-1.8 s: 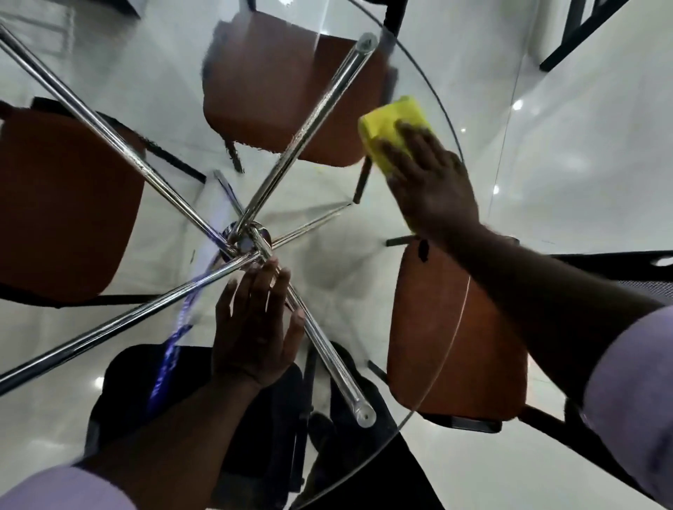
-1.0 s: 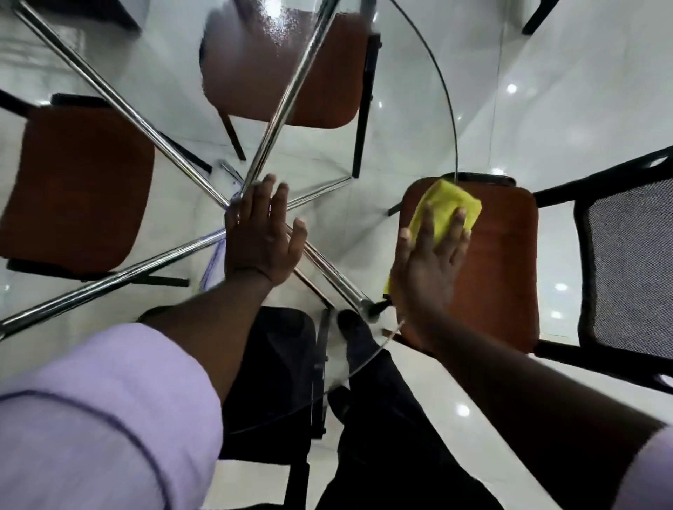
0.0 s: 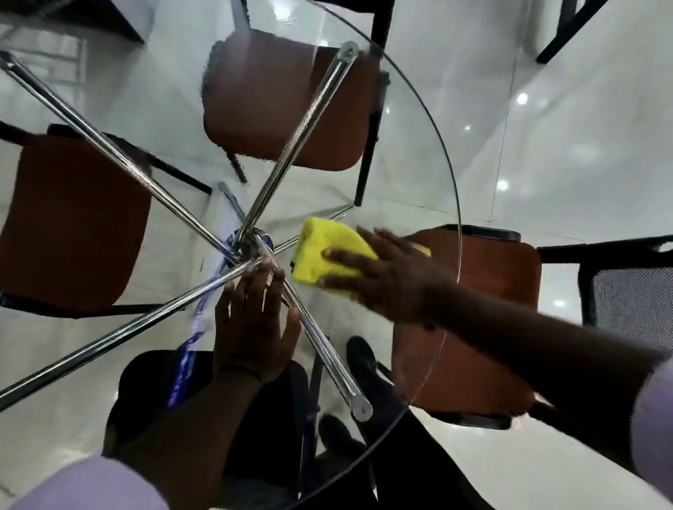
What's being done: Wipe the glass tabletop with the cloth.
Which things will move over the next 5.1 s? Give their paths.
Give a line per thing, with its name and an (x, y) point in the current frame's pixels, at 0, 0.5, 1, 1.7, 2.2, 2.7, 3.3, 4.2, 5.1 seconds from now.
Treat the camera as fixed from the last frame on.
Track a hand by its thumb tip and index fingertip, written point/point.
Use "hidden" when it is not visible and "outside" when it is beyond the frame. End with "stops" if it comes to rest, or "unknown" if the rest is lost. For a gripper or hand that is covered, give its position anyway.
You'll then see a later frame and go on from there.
yellow cleaning cloth with black trim: (339, 256) (398, 221) (404, 306) outside hidden hidden outside outside outside
left hand: (288, 308)/(272, 269) (288, 308)/(271, 269) (286, 318)/(271, 285) outside unknown
right hand: (356, 274)/(329, 252) (382, 266)/(381, 229) (387, 357)/(383, 319) outside unknown

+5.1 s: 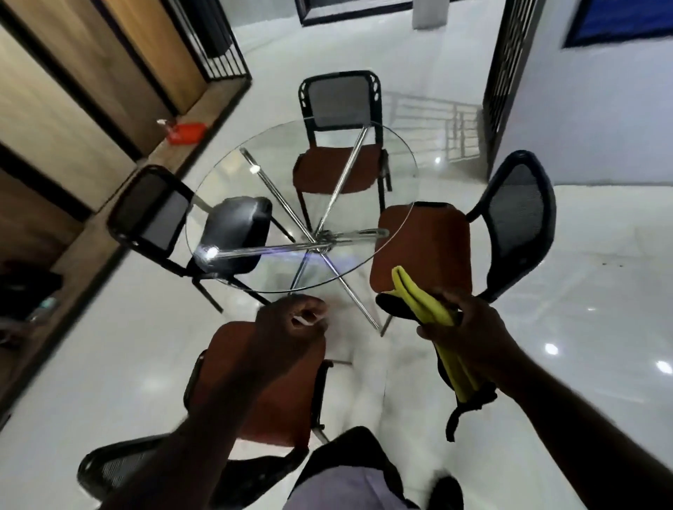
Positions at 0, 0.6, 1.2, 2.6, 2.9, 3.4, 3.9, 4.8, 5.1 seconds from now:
yellow cleaning cloth with black trim: (434, 321) (368, 232) (330, 234) (341, 189) (336, 229) (357, 211) (399, 166) (305, 157) (323, 143)
left hand: (322, 324)/(325, 312) (312, 258)/(312, 247) (297, 241)/(288, 238) (297, 243)/(285, 237) (296, 241)/(284, 235) (303, 235)/(290, 226) (318, 202)/(302, 198) stops
right hand: (417, 331)/(420, 290) (362, 247)/(355, 225) (335, 251)/(320, 235) (342, 199)/(334, 189) (346, 231)/(333, 223) (363, 222)/(350, 212) (392, 176)/(399, 164) (300, 169)/(294, 159) (318, 160)/(314, 150)

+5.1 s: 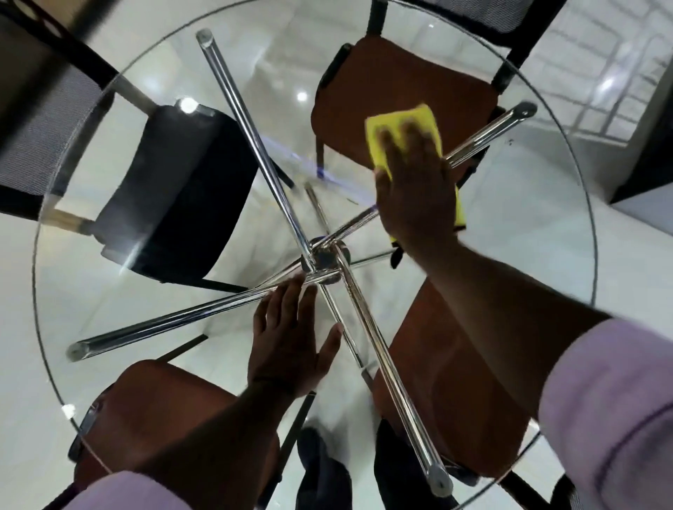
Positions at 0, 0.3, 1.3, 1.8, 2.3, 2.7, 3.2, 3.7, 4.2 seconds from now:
yellow cleaning cloth with black trim: (406, 145) (436, 208) (466, 250) (476, 102) (574, 125) (551, 289) (587, 267) (501, 97) (554, 208)
left hand: (332, 323)/(303, 286) (335, 323)/(305, 285) (415, 235)/(400, 201) (417, 229)/(405, 191) (421, 228)/(407, 190) stops
right hand: (375, 187)/(376, 149) (430, 235)/(417, 202) (455, 290)/(442, 257) (494, 111)/(494, 78) (552, 149)/(566, 116) (525, 321)/(537, 284) (530, 294)/(556, 263) (485, 128)/(482, 98) (537, 248)/(538, 212)

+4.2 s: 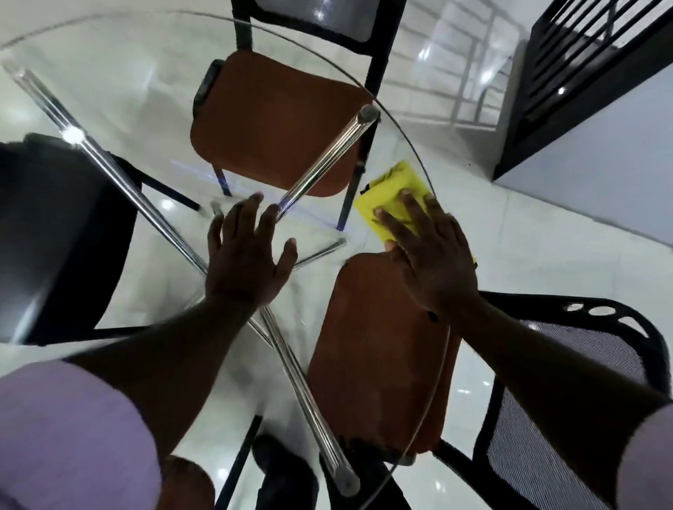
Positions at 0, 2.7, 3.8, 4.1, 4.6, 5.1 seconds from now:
yellow cleaning cloth with black trim: (397, 205) (14, 335) outside outside (121, 62) (295, 139)
left hand: (287, 241)/(268, 207) outside outside outside (86, 188)/(31, 146) (235, 216)/(202, 165)
right hand: (392, 244)/(387, 211) (1, 378)/outside outside outside (114, 101)/(108, 71) (299, 165)/(293, 135)

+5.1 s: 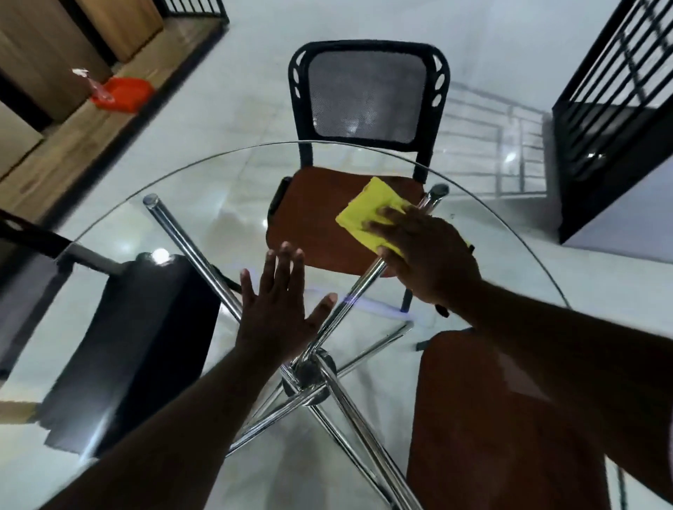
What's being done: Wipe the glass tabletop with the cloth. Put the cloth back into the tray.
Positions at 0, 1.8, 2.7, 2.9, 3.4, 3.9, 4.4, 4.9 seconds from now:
yellow cleaning cloth with black trim: (379, 218) outside hidden hidden hidden hidden outside outside
right hand: (385, 241)/(376, 215) outside unknown

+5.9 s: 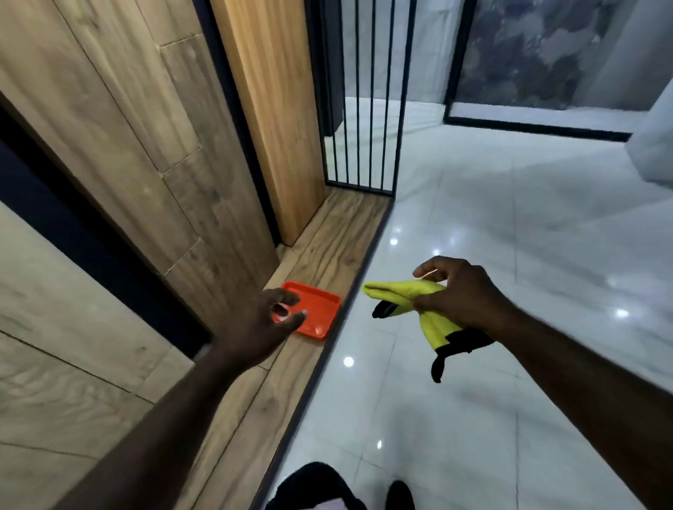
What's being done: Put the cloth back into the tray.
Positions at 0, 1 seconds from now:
yellow cleaning cloth with black trim: (429, 308) (297, 241)
left hand: (304, 309)/(297, 298) (276, 248)/(271, 255)
right hand: (405, 303)/(405, 275) (292, 238)/(293, 242)

